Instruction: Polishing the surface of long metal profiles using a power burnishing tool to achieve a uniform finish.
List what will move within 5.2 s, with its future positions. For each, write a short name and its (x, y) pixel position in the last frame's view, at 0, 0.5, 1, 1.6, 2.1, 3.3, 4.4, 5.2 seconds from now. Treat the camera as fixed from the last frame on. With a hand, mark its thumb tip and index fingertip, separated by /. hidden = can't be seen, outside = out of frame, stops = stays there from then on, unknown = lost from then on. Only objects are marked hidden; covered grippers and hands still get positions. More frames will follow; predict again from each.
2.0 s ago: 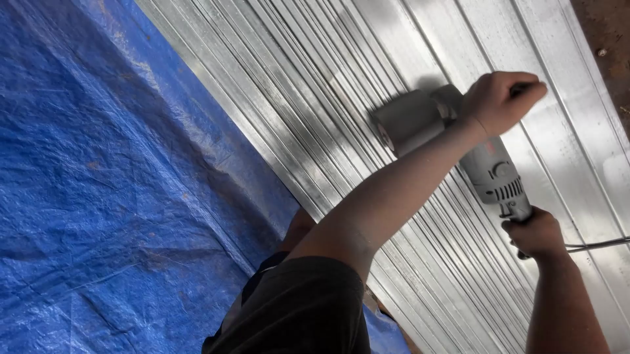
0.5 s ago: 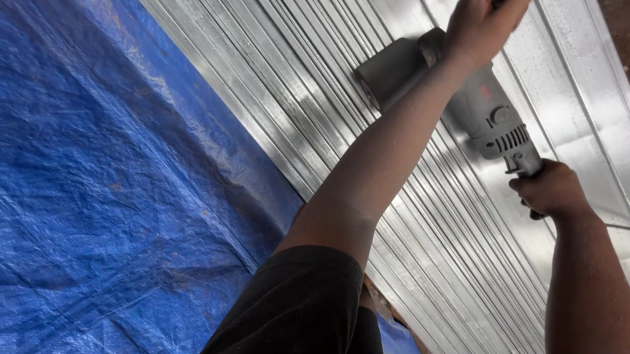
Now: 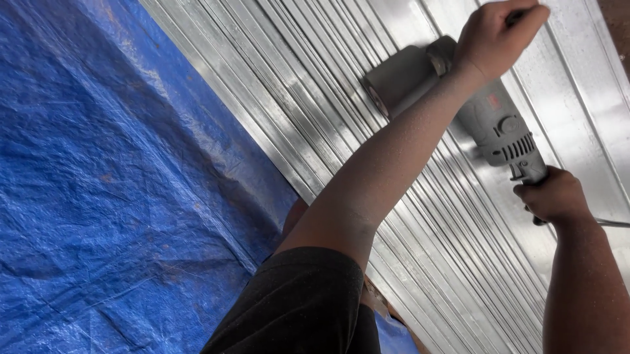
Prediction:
grey corded power burnishing tool: (480, 106) (529, 207) (529, 221) (431, 59) (444, 83) (451, 159) (452, 181) (439, 148)
left hand: (541, 14)/(516, 38) (608, 175)/(596, 191) (604, 196)/(581, 215) outside outside/(478, 23) (482, 93)/(481, 119) (486, 125)/(479, 151) (465, 81)/(453, 108)
right hand: (521, 191)/(525, 191) (557, 280)/(559, 282) (546, 283)/(553, 278) (484, 144)/(487, 143) (488, 166)/(493, 165) (480, 232)/(487, 234) (488, 252)/(487, 251) (473, 231)/(478, 222)

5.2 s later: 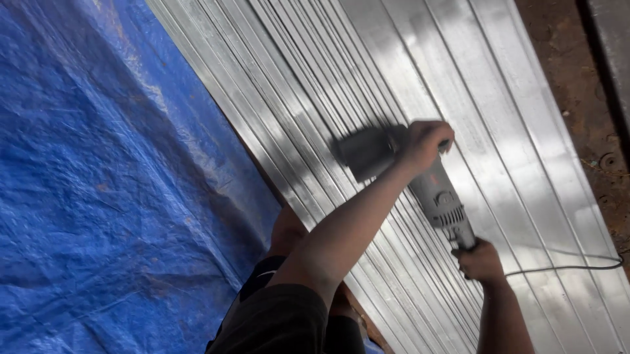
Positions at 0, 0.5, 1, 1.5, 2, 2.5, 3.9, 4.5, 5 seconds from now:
grey corded power burnishing tool: (426, 180) (364, 42) (401, 88) (464, 186) (455, 149) (378, 4) (450, 142) outside outside
left hand: (451, 131)/(441, 150) outside (423, 5)/(418, 34) (512, 142)/(500, 161) (500, 87)/(483, 103) outside (504, 68)/(479, 88) outside outside
right hand: (451, 252)/(455, 244) (412, 131)/(414, 134) (439, 169)/(444, 171) (487, 263)/(484, 260) (479, 235)/(479, 239) (423, 106)/(428, 113) (471, 231)/(475, 235) (409, 105)/(412, 110) (397, 103)/(401, 106)

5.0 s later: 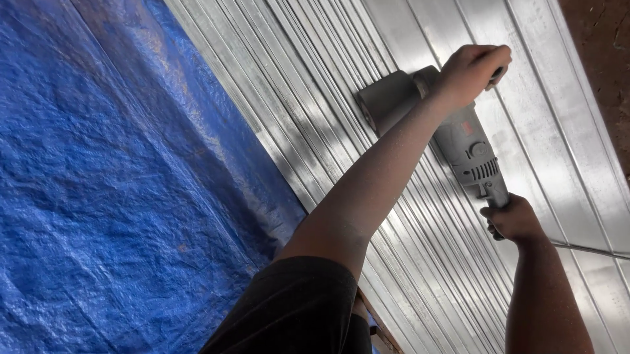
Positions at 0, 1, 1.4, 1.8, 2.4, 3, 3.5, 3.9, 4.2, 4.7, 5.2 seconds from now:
grey corded power burnishing tool: (455, 130) (465, 217) (399, 120) (387, 100) (455, 225) (463, 230) (393, 91) (388, 96) (426, 159) (456, 238) (385, 118)
left hand: (508, 57)/(487, 82) (512, 179)/(494, 198) (429, 40)/(413, 71) (411, 17)/(399, 47) (511, 196)/(499, 210) (522, 208)/(502, 218) (423, 9)/(404, 34) (412, 19)/(398, 46) (468, 98)/(447, 121) (504, 210)/(481, 222) (406, 40)/(387, 69)
right hand: (484, 212)/(487, 213) (487, 293)/(487, 293) (431, 204)/(438, 209) (425, 187)/(427, 189) (477, 293)/(476, 290) (471, 301)/(471, 301) (427, 175)/(430, 183) (423, 180)/(426, 179) (455, 237)/(460, 237) (477, 313)/(475, 311) (425, 204)/(422, 201)

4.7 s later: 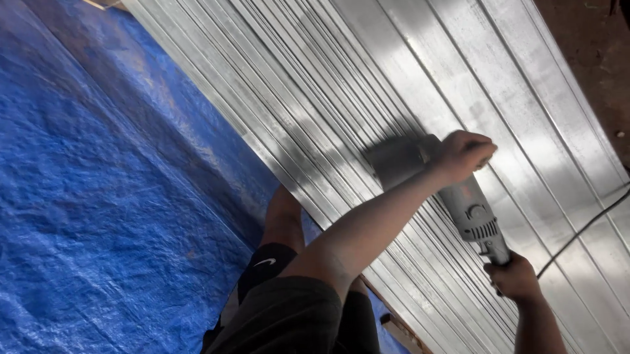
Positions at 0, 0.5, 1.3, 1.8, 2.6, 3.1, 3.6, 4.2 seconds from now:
grey corded power burnishing tool: (456, 193) (363, 79) (333, 17) (416, 134) outside outside (364, 50) (455, 93)
left hand: (496, 148)/(474, 165) outside/(355, 23) outside (430, 63)/(420, 84) outside outside outside outside/(466, 12)
right hand: (489, 269)/(488, 268) (418, 162)/(415, 161) (393, 111)/(401, 113) (468, 218)/(469, 217) (395, 57)/(402, 63) (361, 16)/(366, 20) (422, 130)/(424, 132) (501, 188)/(503, 188)

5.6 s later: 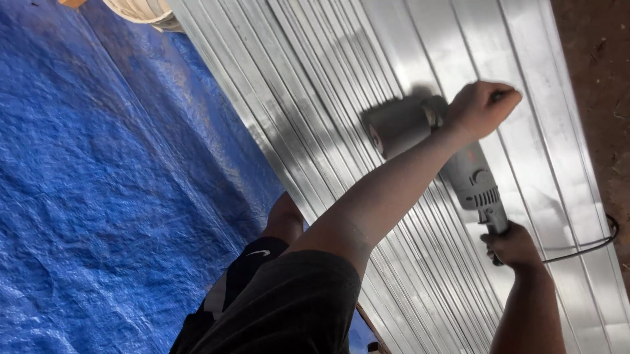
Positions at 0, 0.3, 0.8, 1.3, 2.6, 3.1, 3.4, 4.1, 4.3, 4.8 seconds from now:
grey corded power burnishing tool: (460, 160) (487, 218) (476, 180) (415, 28) (419, 151) (340, 10) outside (410, 136) (410, 134) outside
left hand: (520, 95)/(500, 117) (547, 179)/(526, 189) (533, 127)/(514, 147) outside (452, 93)/(449, 108) outside outside (429, 75)/(427, 91) (433, 68)/(430, 87) outside
right hand: (485, 237)/(489, 239) (504, 297)/(499, 287) (493, 261)/(488, 256) (446, 131)/(450, 134) (427, 229)/(433, 227) (352, 100)/(374, 113) (358, 71)/(370, 84) (438, 212)/(444, 223) (432, 211)/(438, 223) (379, 74)/(392, 90)

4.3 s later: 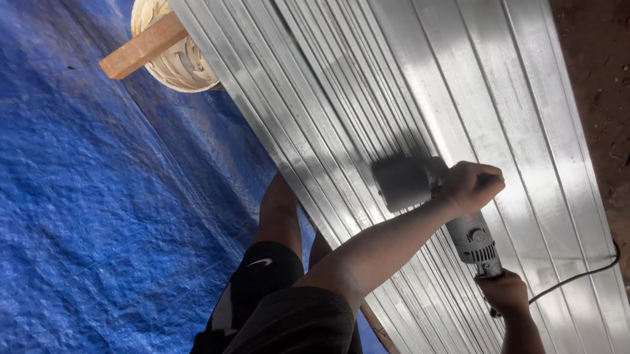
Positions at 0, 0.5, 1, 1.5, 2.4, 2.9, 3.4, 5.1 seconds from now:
grey corded power burnishing tool: (462, 217) (406, 102) outside (428, 133) (430, 157) outside (431, 87) (380, 35)
left hand: (495, 182)/(493, 196) (425, 30)/(416, 43) outside (467, 67)/(459, 85) (469, 101)/(454, 115) outside (475, 2)/(453, 18) unknown
right hand: (479, 279)/(485, 289) (437, 170)/(446, 181) (412, 94)/(416, 103) (450, 203)/(455, 212) (449, 225)/(455, 234) (411, 92)/(416, 97) (456, 166)/(459, 172) (408, 107)/(411, 114)

